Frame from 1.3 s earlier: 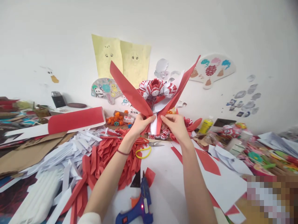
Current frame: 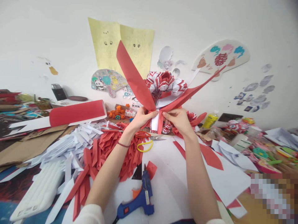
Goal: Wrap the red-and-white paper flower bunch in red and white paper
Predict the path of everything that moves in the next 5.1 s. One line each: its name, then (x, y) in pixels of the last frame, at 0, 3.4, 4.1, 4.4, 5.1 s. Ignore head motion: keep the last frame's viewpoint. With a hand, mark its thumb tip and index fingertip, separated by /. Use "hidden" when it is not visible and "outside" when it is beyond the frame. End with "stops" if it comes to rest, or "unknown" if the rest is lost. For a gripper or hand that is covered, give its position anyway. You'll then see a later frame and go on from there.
red-and-white paper flower bouquet: (161, 92) (161, 100) (164, 98) (164, 97) (164, 96)
pleated red wrapping sheet: (186, 95) (212, 112) (208, 98) (212, 101) (206, 90)
left hand: (159, 111)/(156, 112) (160, 117)/(159, 116) stops
right hand: (162, 113)/(163, 118) (165, 120)/(167, 119) (162, 119)/(166, 116) (162, 119)/(167, 117) (165, 117)/(169, 112)

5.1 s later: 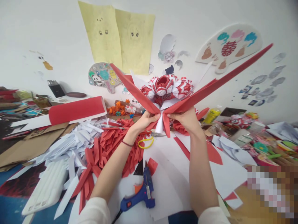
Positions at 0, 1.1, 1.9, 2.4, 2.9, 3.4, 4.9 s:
red-and-white paper flower bouquet: (165, 93) (155, 94) (166, 93) (167, 93) (169, 94) (168, 93) (148, 106)
pleated red wrapping sheet: (212, 87) (202, 69) (215, 97) (213, 89) (210, 84) (208, 84) (171, 65)
right hand: (166, 116)/(171, 110) (160, 115)/(163, 104) (165, 116)/(168, 109) (170, 114)/(172, 107) (168, 115)/(171, 110) (168, 116)/(170, 111) (163, 116)/(168, 115)

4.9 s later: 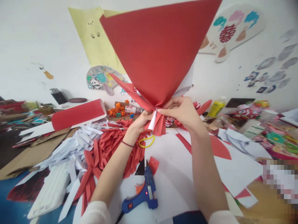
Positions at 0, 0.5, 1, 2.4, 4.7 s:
red-and-white paper flower bouquet: (142, 103) (151, 110) (143, 104) (179, 90) (162, 82)
pleated red wrapping sheet: (159, 56) (153, 58) (161, 59) (213, 75) (237, 90)
right hand: (157, 111)/(164, 110) (155, 114)/(163, 114) (158, 115)/(162, 109) (169, 109)/(171, 101) (170, 110)/(178, 114)

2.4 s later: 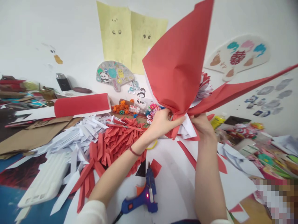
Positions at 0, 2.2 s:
red-and-white paper flower bouquet: (196, 100) (181, 89)
pleated red wrapping sheet: (233, 92) (251, 109)
right hand: (183, 115)/(184, 107) (181, 116)/(189, 121)

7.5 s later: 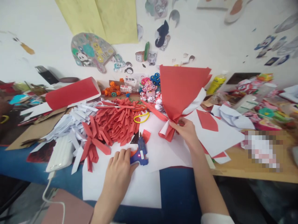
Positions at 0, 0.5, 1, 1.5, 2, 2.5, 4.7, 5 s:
red-and-white paper flower bouquet: (163, 113) (165, 109) (174, 105) (174, 105) (174, 105) (174, 105) (165, 95) (158, 96)
pleated red wrapping sheet: (181, 92) (191, 88) (237, 105) (207, 114) (203, 132) stops
blue hot glue gun: (140, 153) (141, 151) (142, 150) (139, 152) (139, 157) (136, 159) (146, 151) (146, 150)
left hand: (135, 160)/(131, 150) (135, 159)/(136, 146) (135, 158)/(138, 146) (133, 161)/(136, 148) (129, 166)/(134, 153) (126, 168)/(130, 155) (139, 161)/(145, 151) (141, 160)/(145, 150)
right hand: (170, 121)/(173, 122) (173, 121)/(178, 122) (195, 125)/(200, 129) (200, 133)/(204, 137) (163, 141)/(163, 141) (147, 141)/(150, 142) (156, 131)/(163, 124) (152, 134)/(160, 126)

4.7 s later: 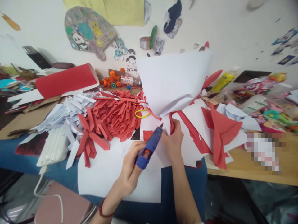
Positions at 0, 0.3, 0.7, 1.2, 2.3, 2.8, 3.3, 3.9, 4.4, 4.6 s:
red-and-white paper flower bouquet: (173, 88) (164, 89) (165, 89) (170, 89) (173, 90) (167, 90) (173, 90) (173, 89) (173, 97) (176, 102)
blue hot glue gun: (149, 149) (150, 148) (149, 147) (149, 148) (151, 150) (150, 148) (150, 151) (148, 149) (141, 155) (143, 156)
left hand: (142, 161)/(148, 149) (143, 160)/(148, 148) (142, 158)/(147, 151) (140, 158)/(146, 154) (142, 159)/(148, 151) (141, 160)/(147, 152) (141, 161)/(148, 154) (139, 160)/(144, 149) (130, 164)/(133, 150) (132, 161)/(137, 150)
right hand: (160, 127)/(168, 120) (155, 131)/(164, 123) (155, 131)/(166, 123) (157, 130)/(168, 123) (155, 132)/(166, 124) (156, 131)/(167, 124) (158, 131)/(169, 124) (156, 131)/(168, 124) (161, 129)/(167, 125) (165, 129)/(170, 124)

